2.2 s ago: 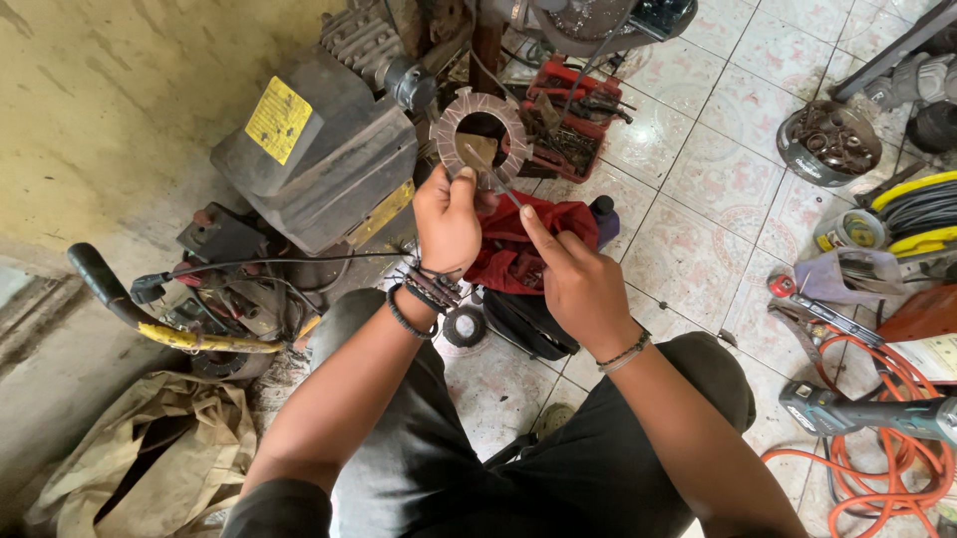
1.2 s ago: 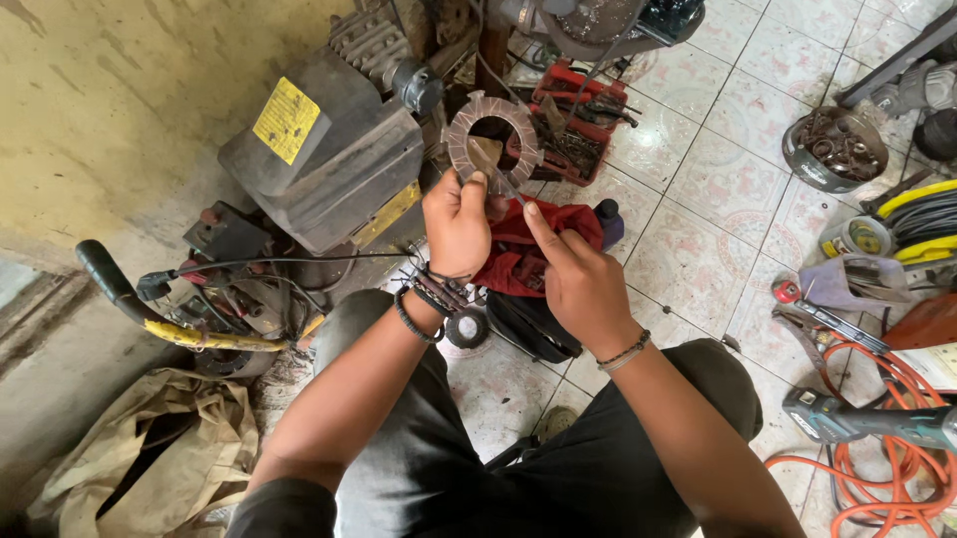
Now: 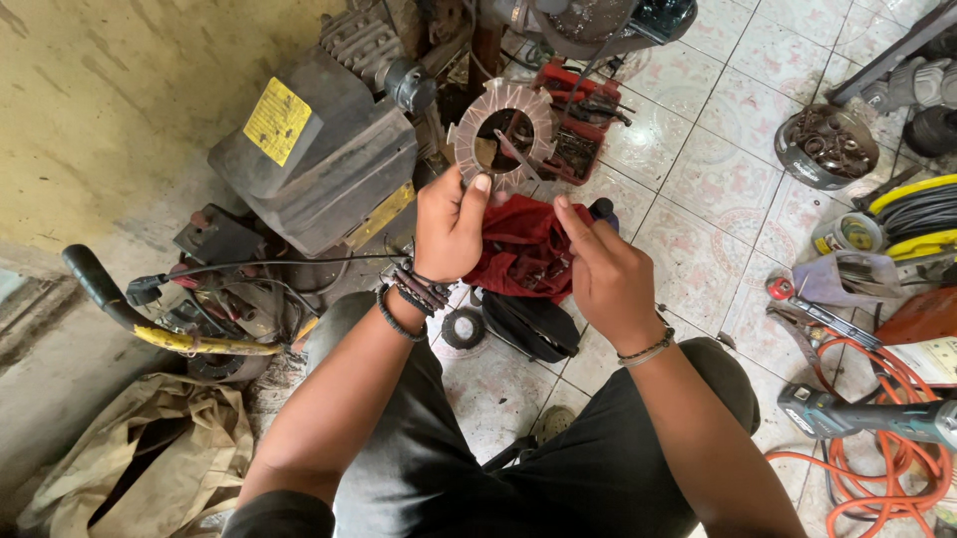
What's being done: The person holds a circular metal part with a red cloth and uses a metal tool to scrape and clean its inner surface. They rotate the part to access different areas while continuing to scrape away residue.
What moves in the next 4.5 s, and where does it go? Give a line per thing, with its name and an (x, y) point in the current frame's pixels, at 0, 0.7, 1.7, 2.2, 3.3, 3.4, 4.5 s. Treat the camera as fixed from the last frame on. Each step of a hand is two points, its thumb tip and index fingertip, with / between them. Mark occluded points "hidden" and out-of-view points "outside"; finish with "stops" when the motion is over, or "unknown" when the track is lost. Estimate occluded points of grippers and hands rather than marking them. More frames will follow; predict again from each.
ring-shaped clutch friction plate: (504, 136) (475, 126) (496, 145) (487, 140) (475, 137) (479, 137) (496, 148)
thin flat metal blade: (525, 164) (510, 183) (499, 173) (500, 178) (498, 183) (498, 181) (499, 175)
left hand: (478, 181)/(491, 195) (458, 163)/(475, 176) (477, 176)/(492, 192) (469, 170)/(484, 187) (459, 167)/(477, 178) (462, 166)/(481, 181) (477, 180)/(494, 195)
right hand: (591, 242)/(557, 201) (577, 254)/(537, 211) (565, 259)/(527, 212) (569, 260)/(532, 210) (567, 261)/(529, 215) (566, 261)/(527, 213) (561, 254)/(525, 204)

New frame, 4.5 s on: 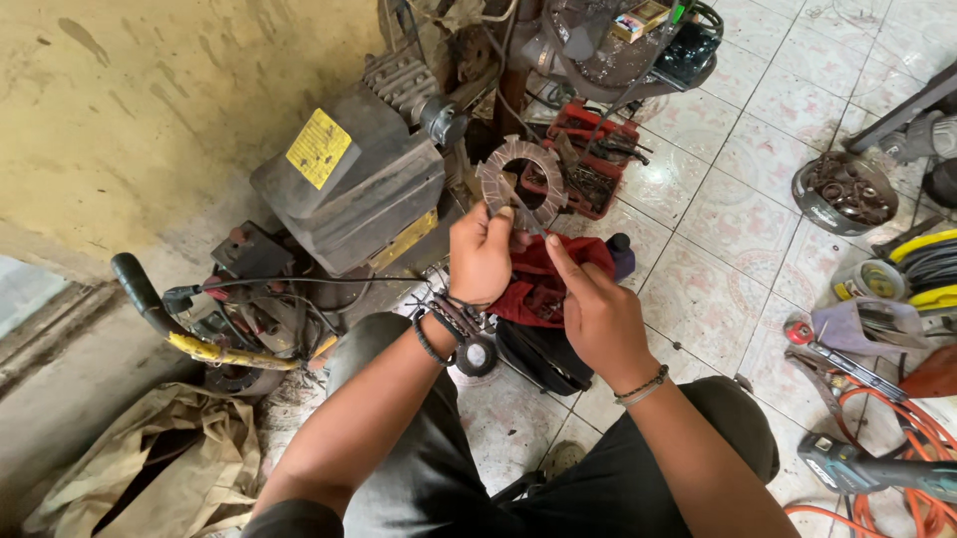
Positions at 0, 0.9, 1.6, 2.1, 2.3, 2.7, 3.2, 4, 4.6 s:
ring-shaped clutch friction plate: (522, 182) (505, 172) (512, 180) (494, 167) (517, 178) (499, 170) (513, 177) (520, 184) (512, 180)
left hand: (502, 211)/(518, 226) (489, 202)/(505, 216) (495, 209)/(510, 224) (477, 195)/(495, 210) (501, 208)/(515, 226) (484, 198)/(502, 215) (496, 207)/(511, 224) stops

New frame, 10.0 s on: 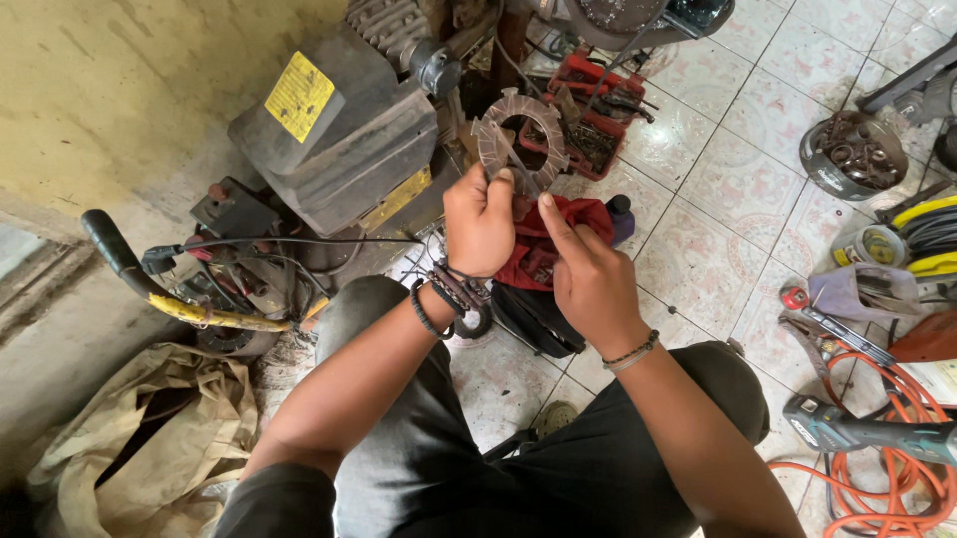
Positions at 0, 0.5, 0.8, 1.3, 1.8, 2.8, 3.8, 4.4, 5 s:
ring-shaped clutch friction plate: (522, 142) (494, 125) (507, 133) (500, 126) (491, 122) (523, 120) (486, 107) (491, 115) (484, 114)
thin flat metal blade: (517, 161) (514, 173) (513, 171) (512, 169) (512, 173) (572, 165) (531, 181) stops
left hand: (497, 175)/(511, 198) (478, 158)/(497, 174) (487, 166)/(500, 188) (482, 162)/(499, 183) (476, 156)/(493, 176) (485, 169)/(497, 178) (464, 147)/(484, 159) (471, 150)/(489, 166) (463, 148)/(482, 164)
right hand: (573, 248)/(544, 199) (577, 262)/(542, 214) (572, 255)/(541, 208) (573, 254)/(541, 208) (577, 258)/(541, 211) (624, 247)/(602, 209) (603, 257)/(566, 216) stops

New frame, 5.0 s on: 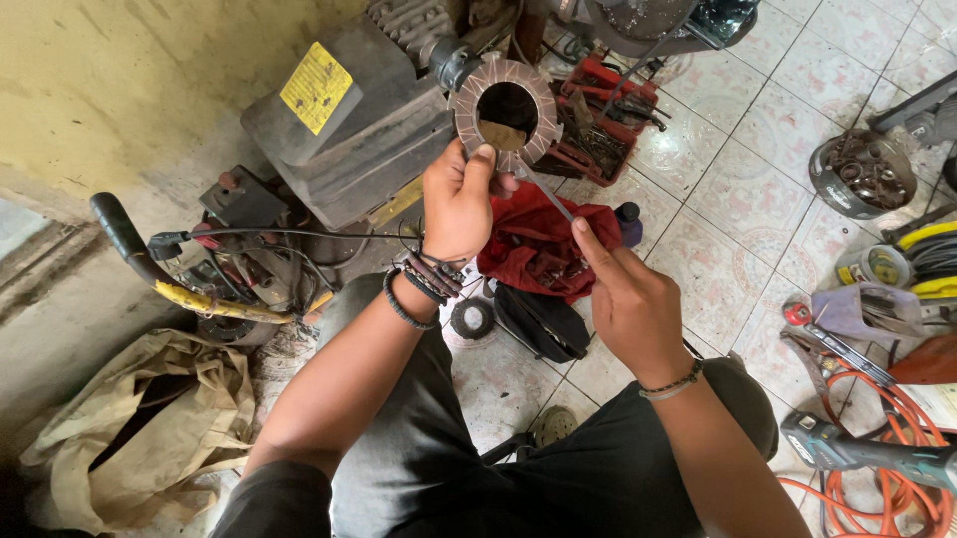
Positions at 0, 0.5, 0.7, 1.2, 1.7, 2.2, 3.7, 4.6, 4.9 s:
ring-shaped clutch friction plate: (505, 115) (508, 117) (499, 111) (500, 109) (499, 111) (506, 115) (524, 126) (513, 122) (511, 120)
left hand: (483, 148)/(500, 166) (486, 151)/(503, 171) (477, 148)/(495, 166) (478, 146)/(496, 166) (478, 147)/(495, 165) (484, 150)/(502, 169) (502, 161)/(517, 184) (492, 158)/(509, 179) (491, 156)/(510, 177)

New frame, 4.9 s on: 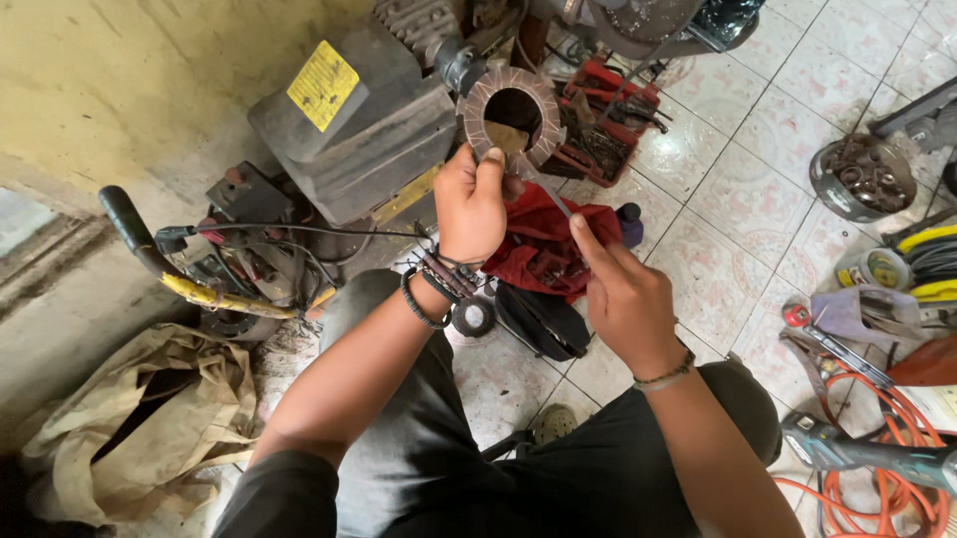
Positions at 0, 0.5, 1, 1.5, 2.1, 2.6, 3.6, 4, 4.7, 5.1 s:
ring-shaped clutch friction plate: (511, 118) (510, 117) (521, 121) (527, 126) (509, 98) (545, 131) (520, 118) (516, 117) (537, 137) (540, 134)
thin flat metal blade: (546, 185) (541, 186) (536, 169) (537, 170) (595, 174) (591, 176) (557, 187) (555, 189) (541, 175) (545, 173)
left hand: (491, 153)/(510, 174) (490, 152)/(507, 176) (502, 157)/(518, 179) (506, 163)/(520, 186) (483, 144)/(497, 149) (506, 169)/(516, 169) (496, 154)/(512, 171) (494, 152)/(510, 173) (514, 170)/(528, 186) (513, 166)/(529, 183)
right hand: (608, 266)/(574, 220) (607, 267)/(571, 223) (600, 253)/(564, 207) (600, 257)/(564, 209) (652, 263)/(628, 219) (650, 259)/(622, 220) (618, 264)/(587, 217) (617, 267)/(583, 220) (602, 262)/(567, 213) (604, 263)/(571, 210)

